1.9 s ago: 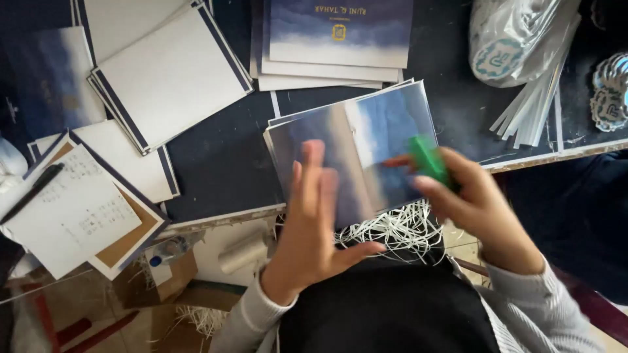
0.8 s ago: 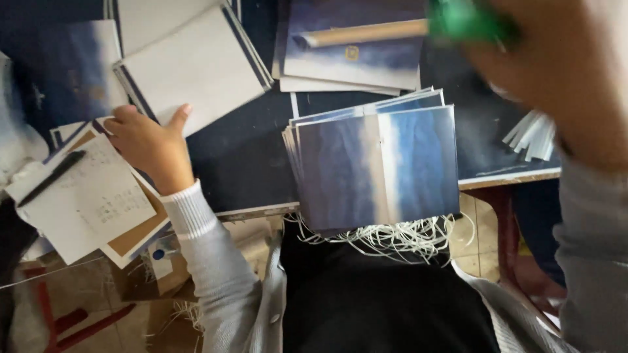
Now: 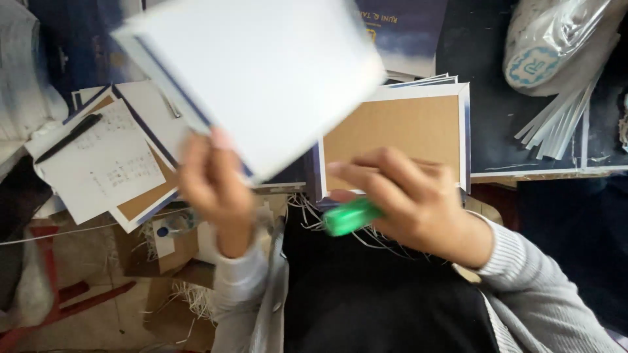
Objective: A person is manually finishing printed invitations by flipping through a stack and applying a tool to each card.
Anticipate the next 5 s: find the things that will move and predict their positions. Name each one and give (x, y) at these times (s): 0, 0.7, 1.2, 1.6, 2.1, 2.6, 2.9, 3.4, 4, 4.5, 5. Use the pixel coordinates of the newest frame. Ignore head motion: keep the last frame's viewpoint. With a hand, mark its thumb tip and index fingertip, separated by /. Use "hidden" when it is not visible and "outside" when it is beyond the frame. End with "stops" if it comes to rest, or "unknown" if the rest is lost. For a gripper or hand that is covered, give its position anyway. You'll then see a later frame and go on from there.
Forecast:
green plastic tool: (355, 216) (379, 235) (584, 183) (485, 217) (474, 252) (576, 231) (559, 218) (603, 158) (487, 160) (470, 148) (469, 146)
blue gatefold invitation card: (255, 78) (426, 131) (356, 177) (99, 116) (155, 246) (311, 242) (420, 267) (365, 178) (392, 127) (388, 118) (386, 117)
navy invitation cover with brown backing: (397, 137) (397, 137) (397, 137) (397, 137) (397, 137) (397, 137) (393, 139) (379, 97) stops
white tape backing strip: hidden hidden (426, 125) (335, 153) hidden hidden hidden hidden hidden hidden hidden
left hand: (214, 136)/(230, 166) (312, 252)/(357, 162) (287, 166)/(288, 190) (43, 164)/(24, 154) (70, 202)/(92, 158) (427, 190)/(443, 158) (391, 169)/(413, 144) (275, 184)/(281, 180) (307, 149)/(292, 161) (307, 139)/(297, 153) (310, 136)/(299, 150)
right hand: (335, 193)/(340, 167) (335, 226)/(350, 220) (479, 209)/(493, 201) (444, 238)/(455, 237) (461, 274)/(452, 253) (483, 204)/(500, 168) (612, 289)/(557, 280) (534, 132)/(604, 86) (466, 132)/(472, 105) (454, 126)/(456, 101) (453, 126)/(458, 100)

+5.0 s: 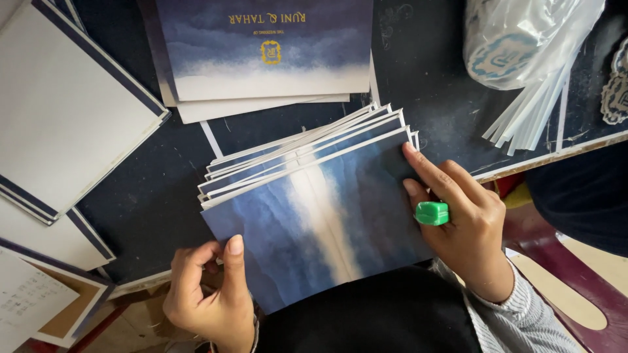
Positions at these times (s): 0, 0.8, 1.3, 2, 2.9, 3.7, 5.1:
green plastic tool: (432, 213) (449, 197) (432, 198) (403, 198) outside (425, 214) (445, 199)
blue gatefold invitation card: (320, 218) (329, 224) (325, 223) (372, 238) (339, 272) (318, 224) (330, 222)
left hand: (234, 235)/(228, 249) (242, 231)/(229, 256) (254, 230)/(229, 255) outside/(350, 350) (238, 244)/(246, 245) (219, 241)/(221, 253) (236, 227)/(228, 246)
right hand: (410, 177)/(412, 149) (419, 168)/(419, 142) (415, 169)/(412, 145) (402, 177)/(396, 145) (458, 294)/(468, 281) (405, 177)/(409, 149) (417, 164)/(419, 143)

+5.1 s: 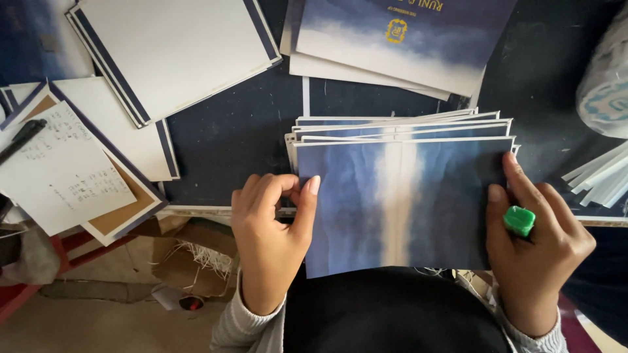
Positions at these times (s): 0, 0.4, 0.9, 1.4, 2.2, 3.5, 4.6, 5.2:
green plastic tool: (519, 221) (513, 220) (500, 220) (506, 213) (488, 202) (528, 215) (350, 227) (364, 297)
blue gatefold invitation card: (400, 206) (386, 207) (372, 202) (389, 198) (369, 187) (360, 157) (394, 157) (398, 170)
navy invitation cover with brown backing: (402, 140) (402, 140) (402, 140) (402, 140) (402, 140) (392, 199) (393, 202) (383, 244)
left hand: (314, 182)/(301, 197) (313, 178)/(303, 187) (307, 180)/(299, 192) (310, 179)/(301, 192) (312, 178)/(294, 192) (337, 226)/(287, 187) (331, 253)/(291, 218) (311, 263)/(283, 206)
right hand: (499, 180)/(510, 159) (495, 182)/(507, 159) (488, 185)/(505, 157) (491, 178)/(505, 155) (483, 181)/(498, 148) (462, 225)/(494, 238) (352, 221)/(302, 217) (348, 294)/(314, 290)

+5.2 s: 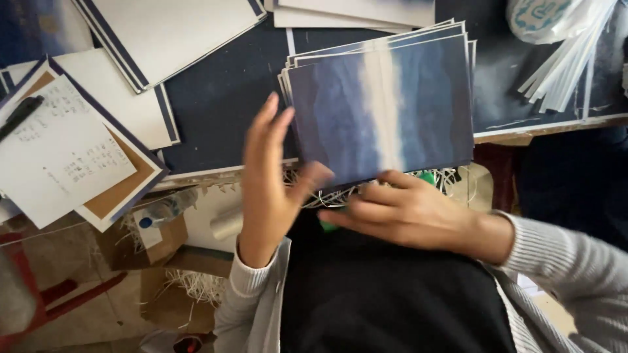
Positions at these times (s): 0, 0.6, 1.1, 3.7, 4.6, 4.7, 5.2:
green plastic tool: (373, 203) (457, 100) (315, 100) hidden (347, 209) (311, 213) (357, 250)
blue gatefold invitation card: (381, 113) (342, 105) (349, 110) (373, 108) hidden hidden hidden
blue gatefold invitation card: (167, 24) (167, 24) (167, 24) outside (156, 30) (261, 45) (435, 130)
navy invitation cover with brown backing: (381, 113) (360, 119) (368, 110) hidden hidden hidden hidden
navy invitation cover with brown backing: (355, 10) (355, 10) (355, 10) hidden (355, 98) stops
left hand: (319, 169)/(286, 112) (302, 168)/(286, 167) (323, 165)/(277, 147) (145, 36)/(82, 36) (132, 121)/(77, 84) (209, 133)/(187, 103) (319, 215)/(349, 137)
right hand: (358, 209)/(325, 205) (430, 129)/(478, 68) (348, 134)/(325, 94) unknown

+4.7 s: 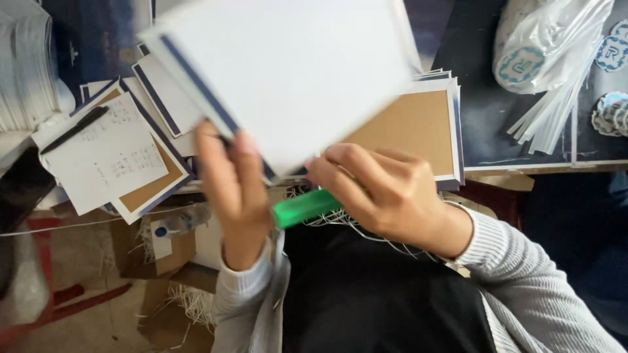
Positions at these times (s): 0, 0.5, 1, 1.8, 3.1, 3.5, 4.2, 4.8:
green plastic tool: (309, 207) (344, 244) (358, 239) (490, 212) hidden (618, 103) (470, 145) (466, 143)
blue gatefold invitation card: (285, 78) (409, 148) (422, 129) (124, 110) (513, 106) (421, 103) (377, 134) (376, 133)
left hand: (238, 138)/(226, 116) (313, 203)/(345, 152) (291, 196)/(355, 136) (78, 175)/(13, 150) (282, 141)/(259, 125) (329, 88)/(338, 102) (309, 131)/(305, 150) (311, 134)/(304, 151)
right hand: (315, 180)/(317, 163) (341, 225)/(349, 220) (365, 218)/(364, 202) (457, 230)/(460, 224) outside/(611, 166) (554, 80)/(612, 31) (447, 125)/(458, 100) (446, 125)/(454, 100)

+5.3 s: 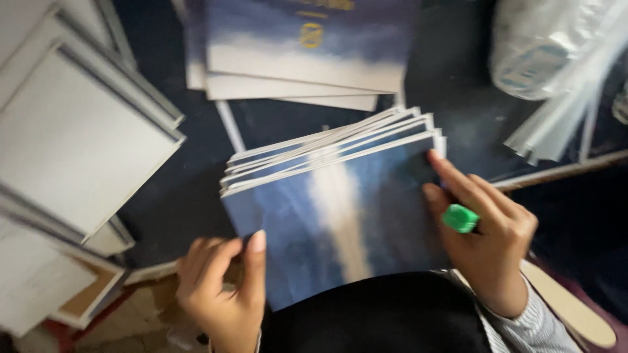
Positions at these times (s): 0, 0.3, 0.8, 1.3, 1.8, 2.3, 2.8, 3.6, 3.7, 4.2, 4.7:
green plastic tool: (460, 219) (478, 209) (441, 205) (426, 199) (424, 339) (588, 297) (447, 230) (445, 222) (445, 221) (448, 217) (466, 204)
blue gatefold invitation card: (339, 216) (348, 223) (351, 230) (336, 255) (332, 263) (381, 278) (336, 228) (333, 219) (335, 217) (337, 220) (346, 224)
left hand: (256, 234)/(250, 252) (257, 232)/(249, 265) (293, 268)/(284, 298) (271, 261)/(271, 272) (269, 253)/(274, 270) (272, 315)/(258, 333) (243, 252)/(245, 273) (247, 244)/(248, 261) (248, 244)/(249, 261) (250, 242)/(248, 257) (254, 237)/(249, 263)
right hand: (433, 182)/(437, 159) (438, 173)/(444, 153) (426, 177)/(426, 153) (430, 193)/(422, 153) (402, 263)/(396, 243) (510, 232)/(547, 192) (426, 190)/(433, 160) (426, 183)/(430, 154) (426, 183)/(430, 153) (428, 181)/(430, 154) (434, 173)/(439, 147)

